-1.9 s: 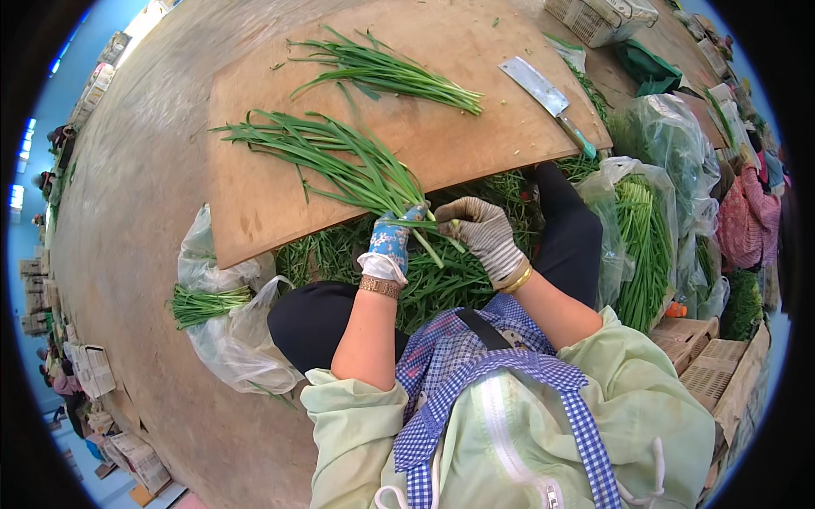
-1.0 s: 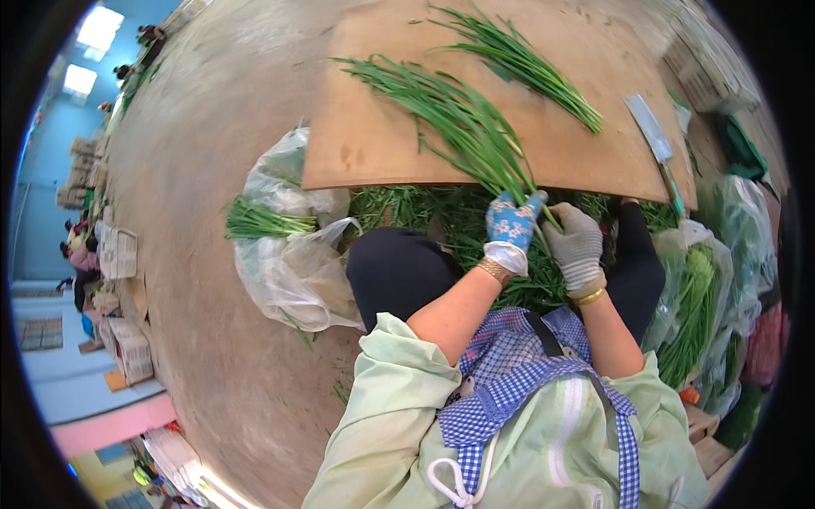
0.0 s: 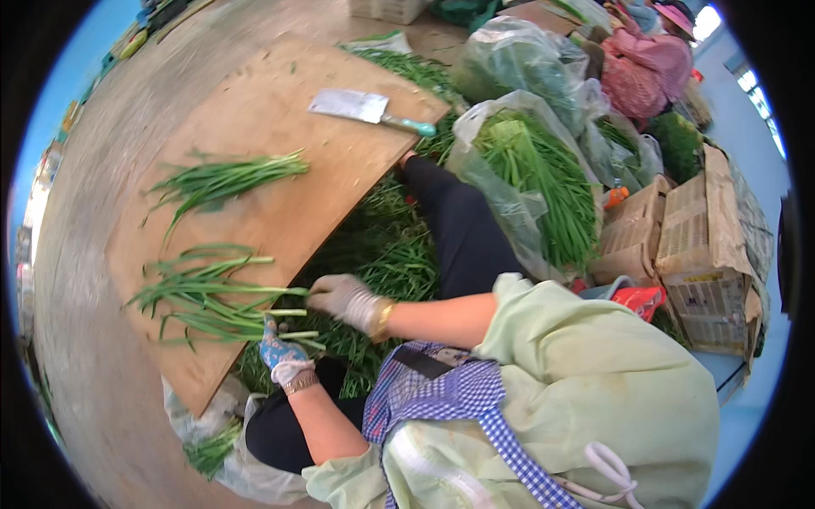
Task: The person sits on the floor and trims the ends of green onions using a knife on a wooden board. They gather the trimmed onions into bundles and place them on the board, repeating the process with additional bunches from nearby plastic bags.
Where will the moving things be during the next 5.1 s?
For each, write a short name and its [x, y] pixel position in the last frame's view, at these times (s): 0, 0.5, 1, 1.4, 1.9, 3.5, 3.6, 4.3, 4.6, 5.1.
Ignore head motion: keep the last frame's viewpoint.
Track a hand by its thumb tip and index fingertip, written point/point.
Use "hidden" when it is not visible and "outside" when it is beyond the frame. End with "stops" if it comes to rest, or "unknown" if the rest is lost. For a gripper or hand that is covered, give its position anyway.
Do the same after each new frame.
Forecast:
loose bunch of green onions: [219, 303] [221, 307] [217, 343] [214, 328] [224, 307] [206, 299] [201, 300] [175, 308] [185, 302] [174, 314]
medium bunch of green onions: [213, 449] [213, 449] [213, 449] [213, 449] [213, 449] [213, 449] [213, 449] [221, 449] [219, 449] [212, 471]
left hand: [267, 318]/[272, 310] [284, 317]/[287, 316] [256, 328]/[259, 323] [259, 317]/[261, 308] [274, 309]/[279, 306] [266, 297]/[263, 296] [251, 293]/[249, 291] [242, 421]/[251, 423] [245, 413]/[249, 416] [235, 462]/[234, 458]
right hand: [310, 300]/[313, 296] [301, 294]/[291, 284] [394, 311]/[394, 305] [257, 262]/[258, 252] [293, 309]/[291, 298] [309, 325]/[302, 314] [297, 322]/[291, 313] [232, 316]/[227, 310] [238, 310]/[233, 304] [232, 319]/[228, 313]

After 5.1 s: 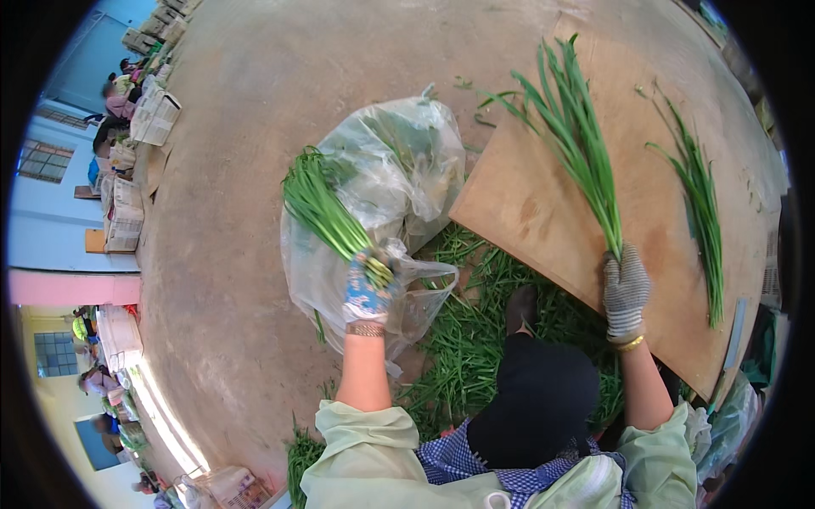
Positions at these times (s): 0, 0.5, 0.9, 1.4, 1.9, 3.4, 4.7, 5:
loose bunch of green onions: [582, 146] [627, 146] [601, 170] hidden hidden hidden hidden hidden
small bunch of green onions: [699, 201] [699, 201] [699, 201] [699, 201] [688, 223] [693, 256] stops
medium bunch of green onions: [329, 214] [504, 81] [568, 154] [614, 140] [609, 132] [618, 168] stops
large bunch of green onions: hidden hidden hidden hidden hidden [674, 476] [646, 483] [645, 452]
left hand: [362, 249]/[368, 246] [554, 223]/[557, 216] [555, 255]/[524, 229] [580, 234]/[575, 168] [558, 208]/[543, 162] [682, 466]/[702, 443] [640, 465]/[656, 464] [629, 454]/[641, 451]
right hand: [611, 257]/[614, 247] [610, 213]/[599, 221] [565, 247]/[563, 254] [612, 267]/[606, 257] [675, 291]/[676, 285] [674, 474]/[687, 488] [665, 484]/[677, 478] [661, 464]/[674, 455]

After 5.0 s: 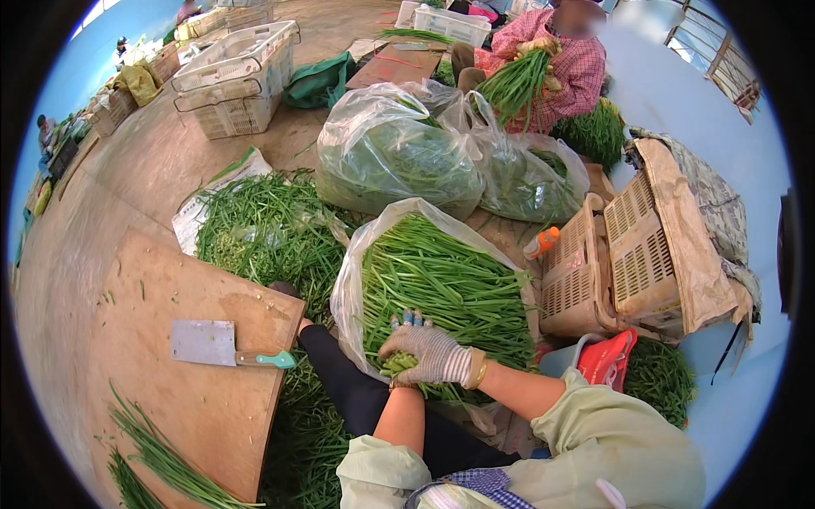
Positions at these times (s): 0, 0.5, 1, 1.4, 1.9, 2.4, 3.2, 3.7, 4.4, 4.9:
cleaver with teal handle: [224, 346] [224, 346] [224, 346] [224, 346] [224, 346] [168, 314] [115, 371] stops
large bunch of green onions: [407, 363] [475, 356] [604, 257] [161, 330] [197, 404] [196, 401] [211, 416] [88, 427] [176, 358] [142, 353]
left hand: [430, 345]/[426, 320] [425, 350]/[424, 323] [426, 356]/[430, 332] [208, 443]/[196, 424] [190, 429]/[190, 430] [188, 434]/[192, 432] [205, 420]/[217, 409] [155, 480]/[119, 440] [221, 429]/[146, 390] [180, 386]/[183, 390]
right hand: [402, 375]/[388, 350] [470, 338]/[463, 307] [650, 172]/[651, 130] [260, 451]/[257, 449] [254, 403]/[236, 395] [218, 315]/[208, 305] [210, 428]/[217, 400] outside/[104, 417] [215, 408]/[196, 374] [168, 414]/[154, 381]

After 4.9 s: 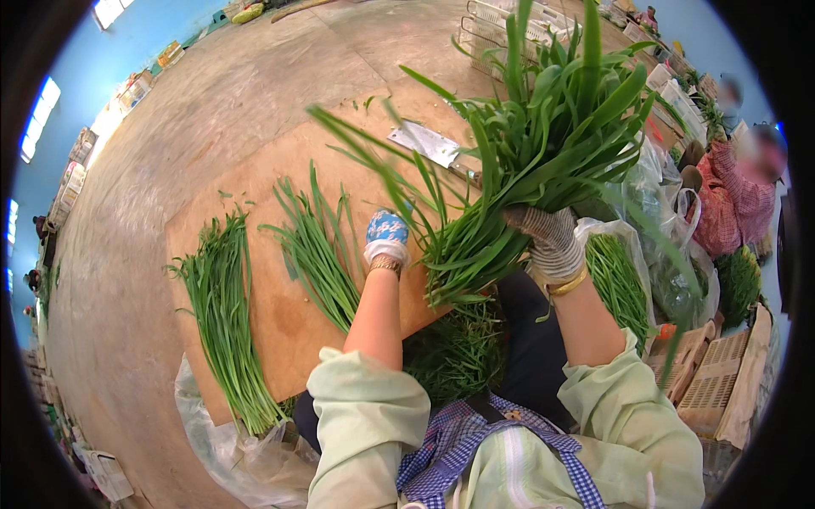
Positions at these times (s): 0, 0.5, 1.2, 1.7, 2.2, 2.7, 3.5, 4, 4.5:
large bunch of green onions: [535, 165] [522, 162] [396, 157] [345, 156] [334, 161] [328, 171] [350, 277] [317, 310] [313, 332]
left hand: [399, 214]/[391, 219] [431, 193]/[429, 189] [368, 207]/[350, 186] [391, 196]/[383, 186] [346, 194]/[346, 185] [359, 188]/[359, 172] [251, 259]/[264, 241] [206, 313]/[207, 301] [209, 337]/[209, 326]
right hand: [499, 216]/[502, 187] [495, 217]/[499, 180] [436, 229]/[430, 124] [376, 245]/[381, 162] [400, 245]/[411, 145] [370, 249]/[369, 188] [453, 277]/[450, 263] [502, 261]/[509, 213] [514, 339]/[510, 328]

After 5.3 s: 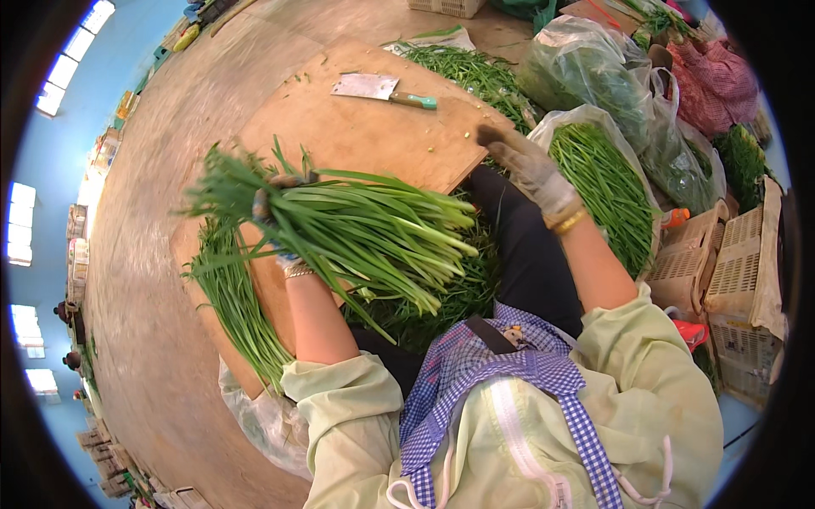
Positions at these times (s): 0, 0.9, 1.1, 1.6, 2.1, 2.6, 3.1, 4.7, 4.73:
large bunch of green onions: [346, 227] [405, 159] [407, 163] [404, 157] [402, 159] [401, 161] [402, 162] [361, 194] [367, 190]
left hand: [260, 193]/[272, 180] [389, 240]/[381, 234] [414, 241]/[415, 241] [434, 216]/[438, 212] [442, 217]/[448, 209] [448, 218]/[452, 213] [442, 226]/[448, 220] [430, 230]/[436, 224] [431, 230]/[437, 223]
right hand: [492, 142]/[478, 130] [472, 189]/[459, 180] [485, 166]/[461, 174] [468, 193]/[461, 175] [469, 187]/[456, 189] [445, 200]/[453, 198] [455, 218]/[453, 203] [471, 92]/[470, 88] [475, 81]/[476, 74]

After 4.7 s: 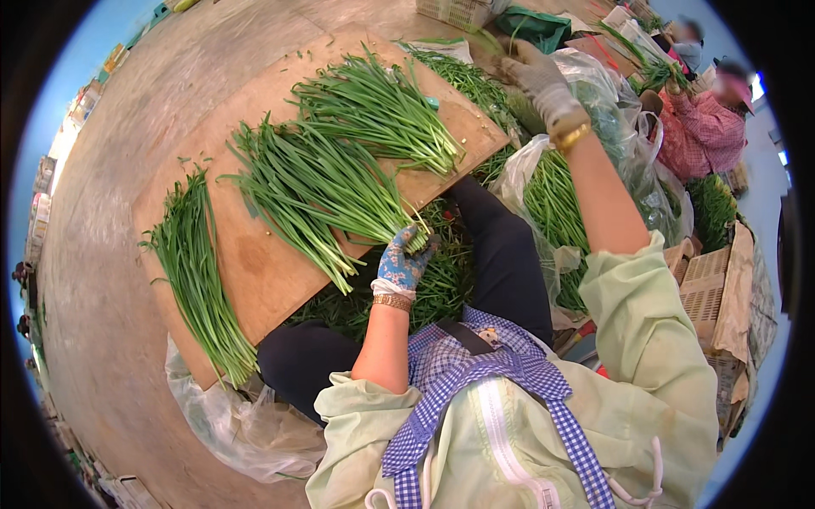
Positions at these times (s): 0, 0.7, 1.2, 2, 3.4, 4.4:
large bunch of green onions: [341, 185] [339, 189] [343, 190] [363, 194] [268, 217] [276, 248]
left hand: [403, 232]/[408, 226] [406, 230]/[413, 224] [412, 235]/[416, 228] [424, 268]/[436, 260] [240, 205]/[238, 191] [247, 241]/[250, 229]
right hand: [473, 90]/[473, 85] [419, 225]/[419, 222] [520, 53]/[517, 42] [413, 235]/[401, 237] [403, 195]/[402, 171] [375, 228]/[377, 207]

